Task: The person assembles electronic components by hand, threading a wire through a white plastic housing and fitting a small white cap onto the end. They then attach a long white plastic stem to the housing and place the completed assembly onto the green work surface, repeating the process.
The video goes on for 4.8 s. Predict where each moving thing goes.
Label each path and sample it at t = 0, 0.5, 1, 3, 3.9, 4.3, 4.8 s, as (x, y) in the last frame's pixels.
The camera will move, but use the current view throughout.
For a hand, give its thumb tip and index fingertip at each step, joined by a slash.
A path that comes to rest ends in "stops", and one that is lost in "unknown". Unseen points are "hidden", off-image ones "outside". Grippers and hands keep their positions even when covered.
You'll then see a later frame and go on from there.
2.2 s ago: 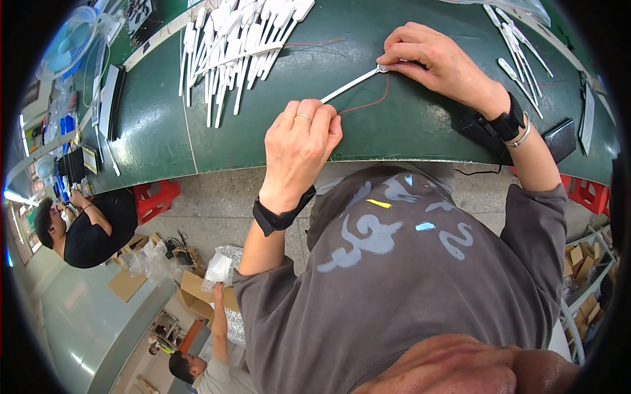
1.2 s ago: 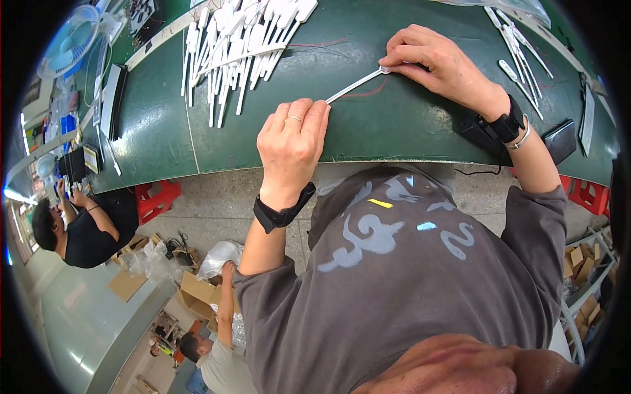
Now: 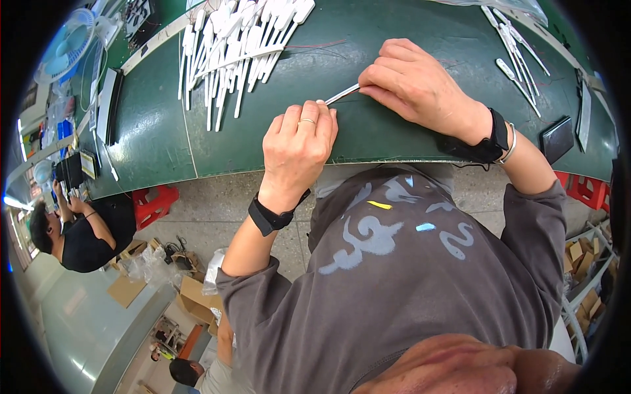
white plastic stem housing with thin wires: (347, 92) (353, 90) (364, 83) (356, 74) (349, 92) stops
right hand: (372, 91)/(375, 84) (385, 78)/(381, 74) (408, 75)/(396, 65) (393, 58)/(369, 57) (398, 83)/(372, 79) (395, 84)/(371, 81) (396, 93)/(373, 86)

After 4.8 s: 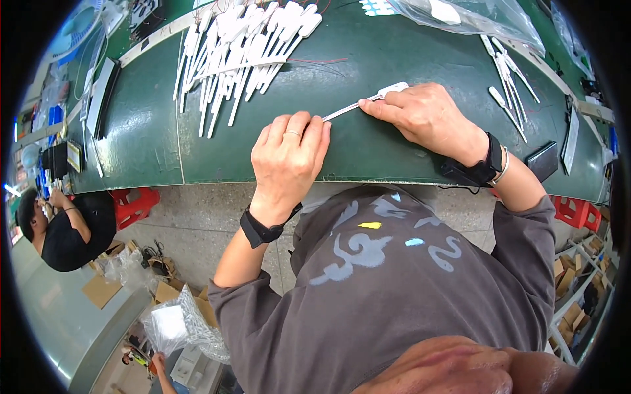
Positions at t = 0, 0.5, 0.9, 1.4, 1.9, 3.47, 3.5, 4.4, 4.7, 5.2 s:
white plastic stem housing with thin wires: (346, 109) (363, 96) (380, 84) (385, 76) (388, 79) (416, 59) (415, 59) (403, 60) (401, 57) (402, 54)
left hand: (325, 126)/(319, 120) (351, 109)/(344, 111) (355, 102)/(350, 102) (365, 98)/(354, 97) (366, 99)/(352, 98) (404, 68)/(404, 71) (404, 69)/(404, 72) (400, 70)/(398, 73) (396, 67)/(396, 70) (396, 65)/(397, 66)
right hand: (389, 113)/(367, 105) (402, 101)/(367, 94) (401, 90)/(371, 86) (400, 90)/(377, 83) (393, 95)/(376, 86) (448, 40)/(431, 19) (446, 42)/(428, 21) (441, 49)/(435, 42) (477, 32)/(478, 12) (425, 57)/(419, 56)

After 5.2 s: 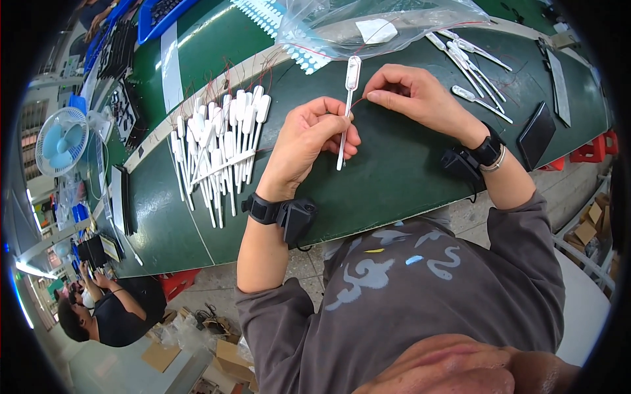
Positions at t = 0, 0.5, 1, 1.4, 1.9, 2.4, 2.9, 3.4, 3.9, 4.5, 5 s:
white plastic stem housing with thin wires: (349, 104) (356, 111) (356, 106) (362, 104) (359, 98) (360, 86) (362, 87) (363, 97) (362, 107) (366, 104) (358, 105)
left hand: (347, 119)/(350, 117) (356, 122)/(356, 123) (353, 117)/(356, 118) (353, 118)/(360, 118) (349, 122)/(353, 103) (337, 114)/(336, 90) (331, 115)/(337, 98) (338, 128)/(347, 121) (362, 129)/(358, 109) (366, 109)/(368, 107) (358, 110)/(361, 113)
right hand: (372, 96)/(368, 95) (370, 93)/(376, 87) (371, 88)/(375, 86) (371, 85)/(367, 84) (379, 72)/(372, 73) (389, 57)/(381, 60) (389, 60)/(381, 63) (382, 69)/(379, 72) (372, 86)/(370, 89) (370, 92)/(369, 95) (365, 96)/(362, 96)

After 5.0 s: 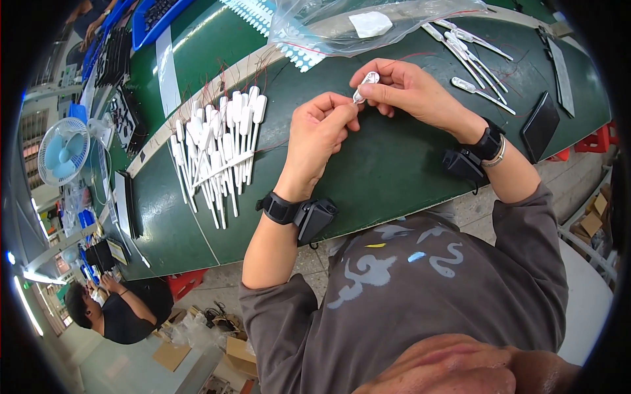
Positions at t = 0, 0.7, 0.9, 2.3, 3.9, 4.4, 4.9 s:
left hand: (355, 106)/(360, 109) (346, 103)/(350, 104) (349, 104)/(351, 106) (348, 99)/(350, 102) (349, 103)/(345, 111) (356, 106)/(350, 112) (350, 106)/(347, 96)

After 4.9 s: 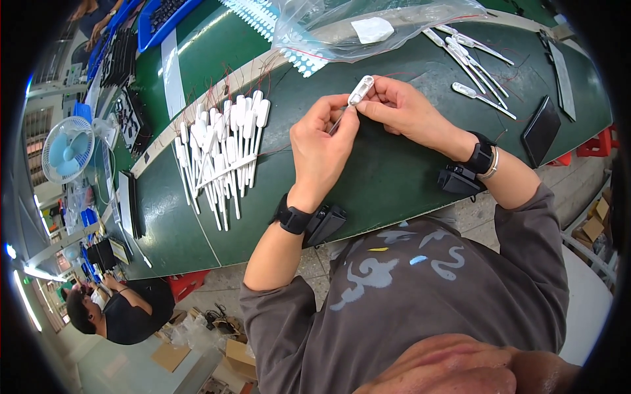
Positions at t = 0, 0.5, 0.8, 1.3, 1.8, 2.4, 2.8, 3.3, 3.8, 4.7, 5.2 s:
white plastic stem housing with thin wires: (348, 107) (346, 106) (348, 107) (349, 109) (354, 111) (340, 117) (339, 115) (345, 124) (340, 125) (335, 128) (336, 128)
left hand: (351, 111)/(348, 100) (349, 109)/(351, 102) (350, 111)/(353, 105) (353, 111)/(356, 104) (360, 113)/(362, 113) (354, 109)/(351, 111) (353, 108)/(353, 112) stops
right hand: (359, 106)/(360, 106) (371, 95)/(378, 90) (372, 93)/(380, 87) (371, 95)/(378, 87) (372, 96)/(379, 85) (370, 103)/(365, 87) (371, 99)/(365, 84) (373, 106)/(364, 87) (370, 111)/(354, 81) (376, 102)/(368, 96) (375, 105)/(371, 100)

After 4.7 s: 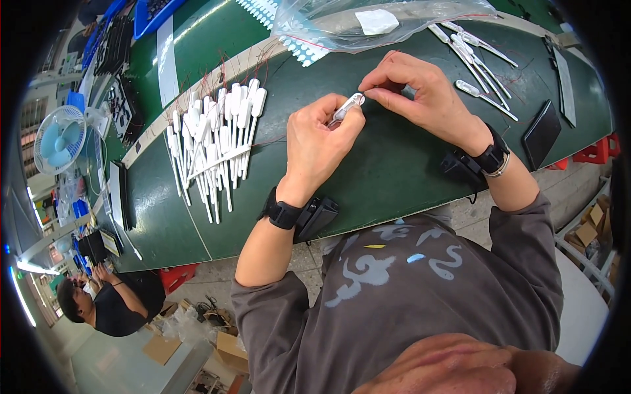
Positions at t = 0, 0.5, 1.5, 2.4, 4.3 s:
white plastic stem housing with thin wires: (334, 120) (334, 120) (333, 121) (339, 124) (351, 116)
right hand: (378, 95)/(370, 88) (377, 99)/(372, 93) (373, 104)/(368, 96) (375, 110)/(377, 103) (373, 106)/(376, 107)

